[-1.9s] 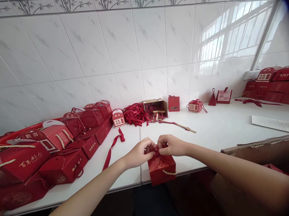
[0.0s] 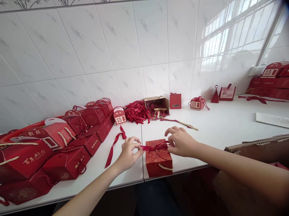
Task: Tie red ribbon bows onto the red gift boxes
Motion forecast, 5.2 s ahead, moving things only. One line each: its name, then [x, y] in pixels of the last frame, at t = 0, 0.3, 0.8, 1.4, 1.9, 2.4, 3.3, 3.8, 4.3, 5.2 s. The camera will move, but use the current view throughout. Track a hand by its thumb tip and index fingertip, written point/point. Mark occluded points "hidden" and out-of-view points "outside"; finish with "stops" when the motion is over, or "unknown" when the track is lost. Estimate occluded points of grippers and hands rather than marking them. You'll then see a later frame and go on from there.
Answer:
red gift box with gold rope handle: [158, 160] [157, 160] [189, 111] [199, 108] stops
red satin ribbon: [156, 147] [153, 146] [185, 104] [199, 100] stops
red gift box with white character panel: [120, 116] [120, 116] [120, 116] [120, 116] [120, 116] [120, 116] [121, 114] [119, 116] [126, 121] [150, 137]
red satin ribbon: [115, 143] [115, 143] [115, 143] [121, 145] hidden [175, 161] [164, 138] [159, 128] [169, 135] [166, 134]
left hand: [144, 149]/[141, 154] [145, 149]/[146, 151] [117, 153]/[114, 146] [130, 160]/[126, 164] [154, 181]/[159, 183] [146, 185]/[146, 184] [128, 118]/[113, 113] [126, 122]/[111, 117] unknown
right hand: [171, 147]/[176, 151] [165, 164]/[163, 146] [180, 115]/[185, 108] [151, 181]/[148, 160] [152, 149]/[144, 157] [176, 119]/[169, 122] unknown

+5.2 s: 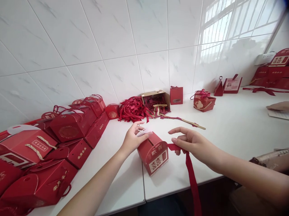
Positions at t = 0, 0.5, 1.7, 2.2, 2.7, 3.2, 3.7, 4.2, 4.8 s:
red gift box with white character panel: [154, 154] [160, 150] [156, 150] [162, 152] [168, 161] [173, 163] [173, 162] [174, 164] [179, 166]
red satin ribbon: [190, 168] [191, 163] [176, 162] [176, 149] [179, 159] [181, 156] stops
left hand: [151, 133]/[145, 124] [159, 136]/[165, 134] [160, 135]/[163, 140] [162, 139]/[155, 123] [169, 148]/[162, 127] [169, 151]/[167, 138] [169, 155]/[167, 150] [168, 157]/[167, 151] [165, 139]/[167, 147]
right hand: [171, 138]/[169, 137] [174, 135]/[175, 132] [170, 141]/[169, 130] [183, 136]/[184, 146] [170, 142]/[174, 154] [171, 149]/[178, 158] [170, 147]/[178, 157] [171, 148]/[178, 157] [175, 150]/[179, 155]

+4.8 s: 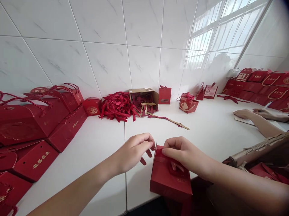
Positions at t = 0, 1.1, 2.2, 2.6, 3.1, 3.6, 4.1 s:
red gift box with white character panel: [171, 174] [169, 174] [159, 162] [157, 161] stops
red satin ribbon: [169, 158] [140, 152] [165, 144] [166, 147] [160, 148] [161, 147] [160, 144]
left hand: [155, 142]/[156, 151] [121, 136]/[118, 134] [141, 148]/[140, 150] [147, 149]/[139, 159] [133, 163]/[136, 171] [121, 148]/[122, 146] [116, 146]/[121, 140]
right hand: [165, 153]/[169, 160] [174, 159]/[178, 153] [180, 140]/[180, 144] [184, 145]/[181, 150] [187, 158]/[184, 164] [183, 133]/[175, 135] [199, 115]/[192, 114]

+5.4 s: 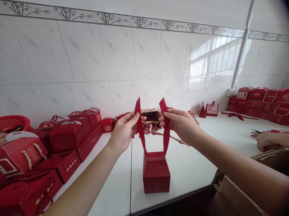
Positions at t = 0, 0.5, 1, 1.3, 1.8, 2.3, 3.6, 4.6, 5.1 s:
red gift box with white character panel: [156, 173] [156, 173] [156, 173] [157, 171] [159, 173] [159, 173] [163, 185] [156, 181] [153, 184]
red satin ribbon: [166, 135] [165, 139] [150, 128] [155, 151] [157, 159] [157, 161] [162, 162] [154, 167] [148, 167]
left hand: [141, 113]/[144, 114] [152, 121]/[152, 121] [145, 122]/[143, 111] [118, 147]/[125, 135] [148, 159]/[143, 158] [142, 157]/[139, 165] [160, 167]/[165, 171] [135, 168]/[135, 170] [133, 172]/[136, 164]
right hand: [164, 112]/[162, 114] [156, 117]/[156, 125] [158, 127]/[150, 127] [198, 149]/[203, 154] [164, 159]/[173, 163] [170, 160]/[181, 161] [167, 171]/[169, 170] [174, 168]/[177, 173] [161, 193]/[148, 160]

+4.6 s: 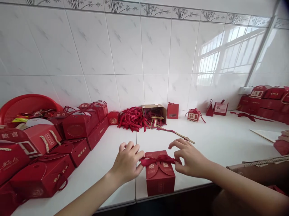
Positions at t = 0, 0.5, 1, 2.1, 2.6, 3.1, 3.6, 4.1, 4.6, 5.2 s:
red gift box with white character panel: [159, 173] [159, 175] hidden [181, 122] stops
red satin ribbon: [158, 160] [156, 159] hidden [182, 116] stops
left hand: [140, 160]/[140, 161] [138, 163]/[141, 156] [128, 163]/[131, 157] [118, 126]/[117, 118] [117, 124]/[118, 118] [117, 123]/[115, 116] [118, 125]/[120, 117] [117, 126]/[122, 118] [118, 126]/[121, 119] [120, 125]/[120, 121]
right hand: [179, 163]/[181, 168] [166, 184]/[154, 153] unknown

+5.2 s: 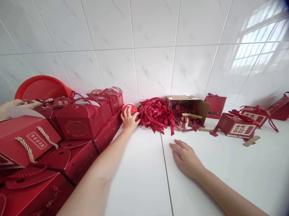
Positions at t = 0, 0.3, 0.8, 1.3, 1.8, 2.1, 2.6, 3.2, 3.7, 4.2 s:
small red gift box with gold lettering: [130, 112] [128, 116] [138, 136] [153, 156] [137, 151] [137, 151] [142, 158] [155, 167] [153, 175] [153, 172]
red satin ribbon: hidden hidden [151, 131] [151, 131] [179, 172] [187, 176] [183, 162] [216, 182] [223, 199] [220, 207]
left hand: [139, 119]/[138, 113] [138, 121]/[131, 109] [145, 145]/[139, 127] [148, 170]/[150, 145] [140, 152]/[135, 137] [137, 149]/[125, 129] [136, 155]/[132, 130] [143, 156]/[144, 135] [137, 157]/[141, 136] [138, 161]/[139, 139]
right hand: [175, 151]/[170, 145] [176, 152]/[170, 145] [176, 146]/[172, 140] [174, 134]/[169, 128] [180, 163]/[163, 156] [192, 172]/[185, 171] [177, 188]/[175, 176] [190, 163]/[191, 161] [190, 171]/[196, 174] [186, 180]/[190, 179]

